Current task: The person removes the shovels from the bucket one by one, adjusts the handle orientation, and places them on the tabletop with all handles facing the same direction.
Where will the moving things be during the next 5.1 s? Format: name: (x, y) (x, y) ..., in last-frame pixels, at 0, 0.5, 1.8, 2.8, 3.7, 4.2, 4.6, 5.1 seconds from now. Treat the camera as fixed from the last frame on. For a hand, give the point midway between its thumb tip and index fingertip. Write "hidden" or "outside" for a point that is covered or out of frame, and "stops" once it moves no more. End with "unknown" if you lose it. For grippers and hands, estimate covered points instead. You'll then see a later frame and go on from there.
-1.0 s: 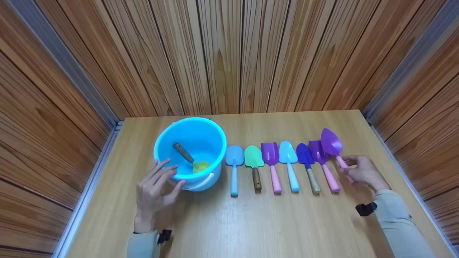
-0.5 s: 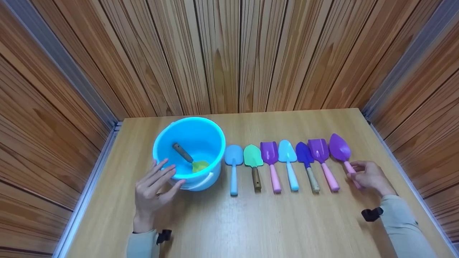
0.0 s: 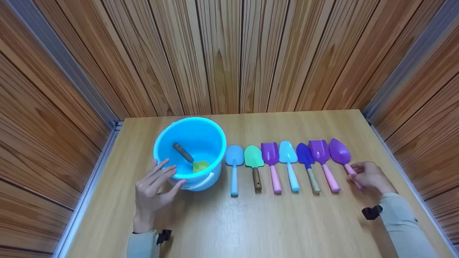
yellow shovel with wooden handle: (192, 161) (192, 161) (192, 161) (192, 161) (194, 155) (204, 159) (206, 158) (204, 151)
right hand: (354, 173) (352, 171) (275, 129) (190, 153) (194, 161) (204, 153) (208, 152) (208, 147)

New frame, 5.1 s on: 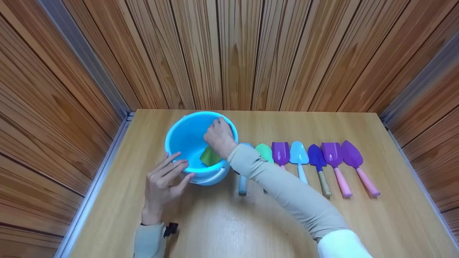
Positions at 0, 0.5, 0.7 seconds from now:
yellow shovel with wooden handle: (214, 147) (222, 134) (226, 131)
right hand: (219, 143) (231, 132) (240, 129)

